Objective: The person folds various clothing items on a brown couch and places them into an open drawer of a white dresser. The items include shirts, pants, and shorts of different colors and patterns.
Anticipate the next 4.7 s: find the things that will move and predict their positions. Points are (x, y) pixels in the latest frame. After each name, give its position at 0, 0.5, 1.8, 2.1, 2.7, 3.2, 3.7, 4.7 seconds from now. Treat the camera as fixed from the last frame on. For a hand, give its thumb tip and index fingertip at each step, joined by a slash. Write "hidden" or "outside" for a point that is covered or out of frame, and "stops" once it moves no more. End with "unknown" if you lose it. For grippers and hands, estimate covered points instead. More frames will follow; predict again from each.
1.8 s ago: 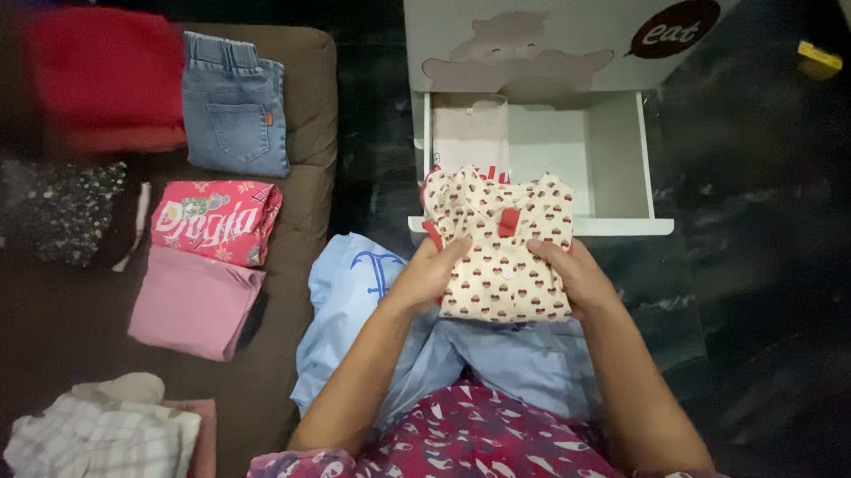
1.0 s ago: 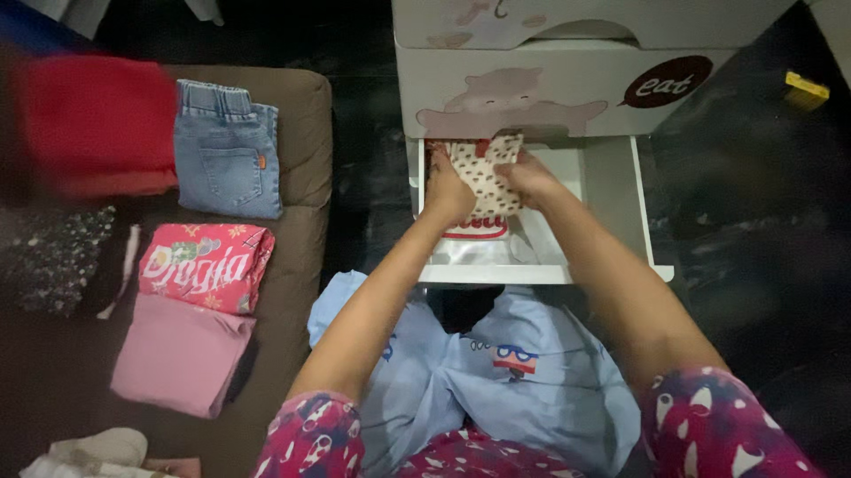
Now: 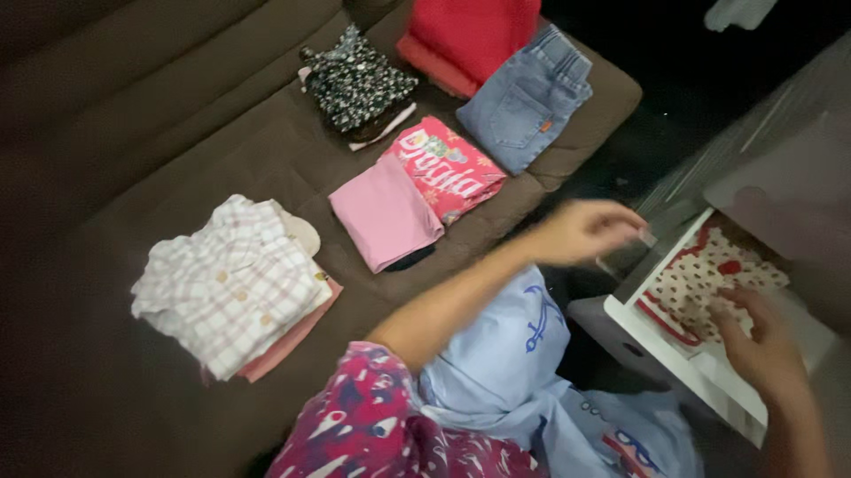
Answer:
black floral buttoned top: (356, 82) (356, 82) (667, 391) (686, 403) (776, 325) (734, 293) (715, 282) (732, 287)
left hand: (629, 233)/(639, 227) (401, 102)/(405, 106) (595, 371)/(611, 366) (685, 384)/(687, 367) (764, 289)/(751, 261) (722, 273)/(744, 221) (673, 300)/(733, 230) (448, 115)/(451, 111)
right hand: (712, 304)/(725, 289) (612, 326)/(616, 309) (734, 390)/(696, 376) (727, 412)/(710, 386) (820, 358)/(818, 338) (761, 292)/(758, 280) (737, 291)/(793, 268) (718, 371)/(708, 358)

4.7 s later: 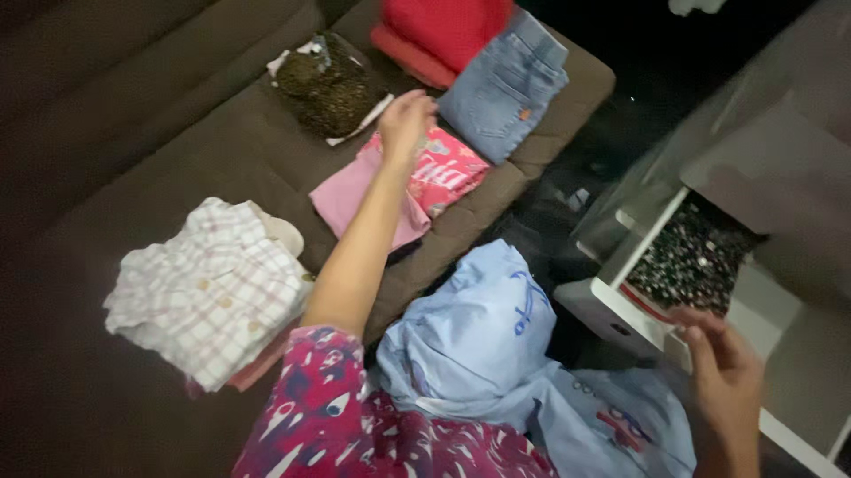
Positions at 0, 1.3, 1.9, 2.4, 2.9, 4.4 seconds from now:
brown speckled top: (327, 90) (399, 23) (693, 374) (767, 336) (703, 258) (703, 268)
left hand: (424, 95)/(426, 91) (367, 37)/(390, 32) (631, 383)/(646, 360) (762, 318)/(748, 282) (714, 220)/(690, 199) (619, 240)/(632, 222)
right hand: (691, 331)/(682, 320) (597, 322)/(571, 310) (763, 391)/(734, 366) (820, 340)/(779, 322) (750, 252)/(744, 244) (765, 304)/(777, 287)

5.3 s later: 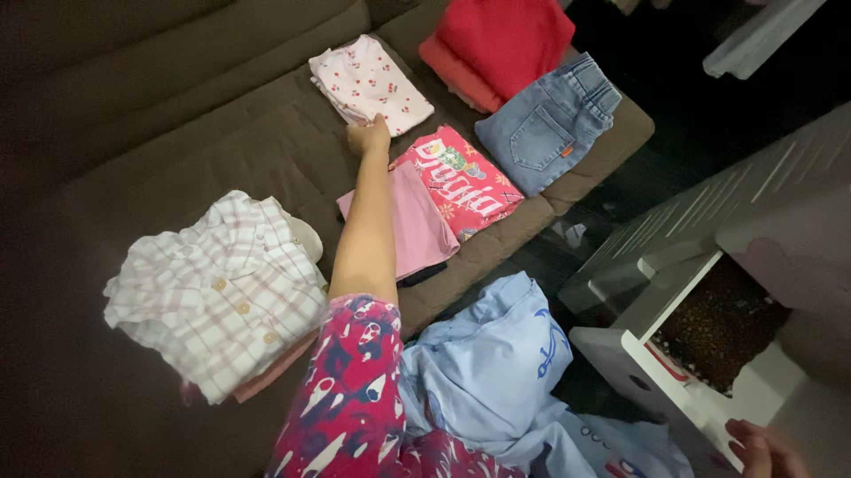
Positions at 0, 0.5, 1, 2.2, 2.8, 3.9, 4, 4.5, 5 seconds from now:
pale pink cherry-print top: (370, 86) (367, 86) (366, 66) (717, 442) (710, 330) (727, 313) (724, 313) (726, 313) (735, 319)
left hand: (381, 109)/(359, 120) (384, 114)/(363, 129) (364, 64)/(368, 81) (709, 384)/(710, 393) (718, 279)/(720, 261) (679, 344)/(752, 271) (676, 346)/(750, 271) (736, 343)/(750, 303) (379, 101)/(345, 110)
right hand: (757, 426)/(751, 431) (732, 423)/(723, 422) (727, 428)/(717, 423) (819, 465)/(776, 431) (770, 324)/(752, 315) (732, 301)/(757, 282) (730, 297)/(755, 279) (742, 311)/(746, 290) (786, 415)/(785, 406)

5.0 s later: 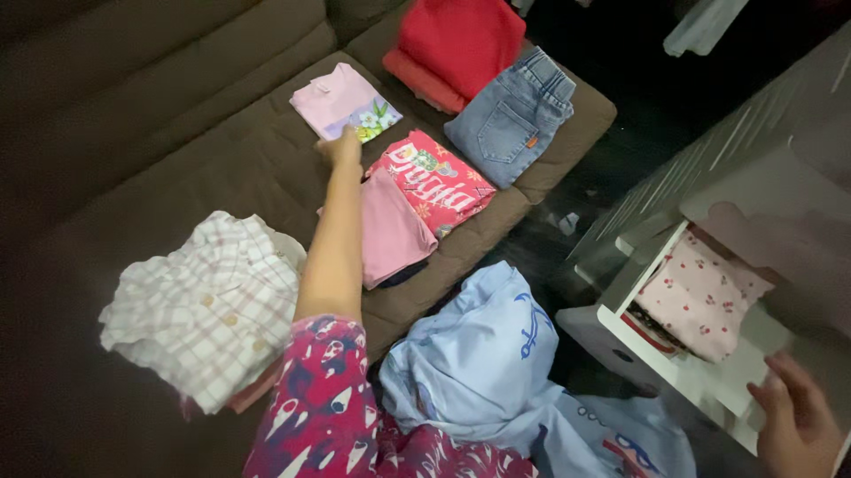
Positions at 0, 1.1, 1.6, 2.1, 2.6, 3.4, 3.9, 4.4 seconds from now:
pink and lilac flower-print shirt: (346, 106) (615, 179) (734, 418) (741, 318) (747, 290) (726, 281) (604, 348) (604, 348)
left hand: (345, 116)/(313, 129) (529, 200)/(547, 173) (687, 373)/(696, 352) (691, 271)/(697, 235) (722, 288)/(730, 256) (701, 325)/(711, 250) (507, 324)/(512, 307) (282, 339)/(292, 327)
right hand: (774, 382)/(773, 372) (757, 378)/(655, 335) (753, 418)/(727, 394) (756, 321)/(748, 306) (741, 277)/(735, 266) (718, 291)/(742, 273) (576, 373)/(607, 352) (439, 379)/(440, 357)

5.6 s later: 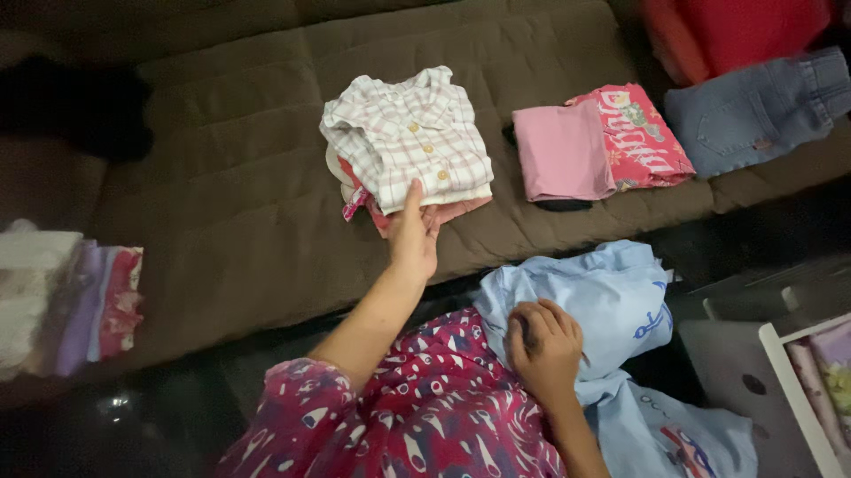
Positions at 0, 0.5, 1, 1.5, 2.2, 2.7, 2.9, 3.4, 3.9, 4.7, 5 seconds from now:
white plaid blouse bundle: (410, 139) (411, 134) (437, 85) (630, 308) (630, 372) outside outside outside outside outside outside
left hand: (414, 188)/(416, 183) (418, 161)/(426, 156) (435, 107)/(451, 92) (573, 347)/(579, 334) (668, 362)/(675, 335) outside outside outside outside outside outside
right hand: (514, 321)/(516, 316) (516, 322)/(519, 316) (543, 290)/(517, 282) (743, 303)/(672, 253) (802, 416)/(731, 366) outside outside outside outside outside outside

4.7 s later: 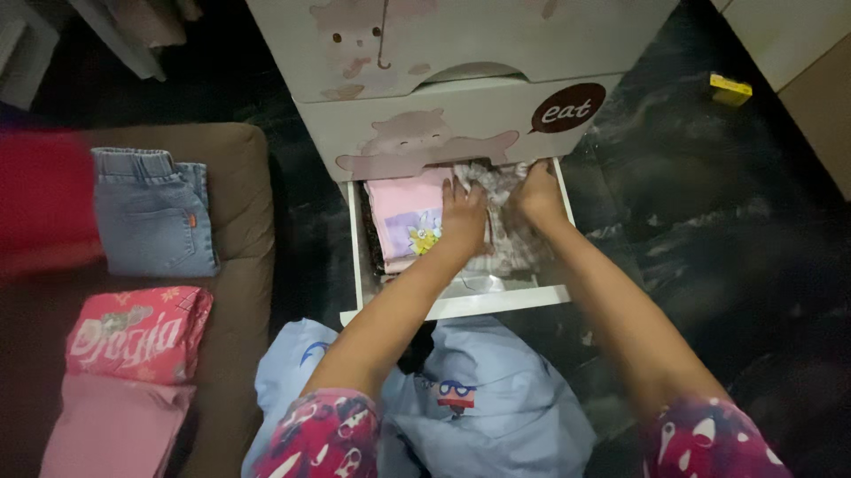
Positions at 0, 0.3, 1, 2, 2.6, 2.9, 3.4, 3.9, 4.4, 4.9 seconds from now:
white plaid blouse bundle: (503, 219) (500, 215) (502, 220) (523, 209) stops
blue floral top with white collar: outside outside outside outside outside outside outside (363, 363) (403, 357) (440, 351)
left hand: (490, 254)/(481, 191) (486, 261)/(482, 187) (473, 268)/(467, 187) (448, 283)/(434, 242) outside outside outside outside/(216, 445) (342, 382)/(348, 366) (377, 382)/(390, 365)
right hand: (522, 186)/(542, 166) (493, 236)/(500, 188) (497, 284)/(477, 195) (522, 250)/(530, 203) (275, 472)/(263, 468) (277, 475)/(270, 470) (248, 455)/outside (400, 323)/(350, 321) (422, 331)/(400, 337) (490, 336)/(466, 334)

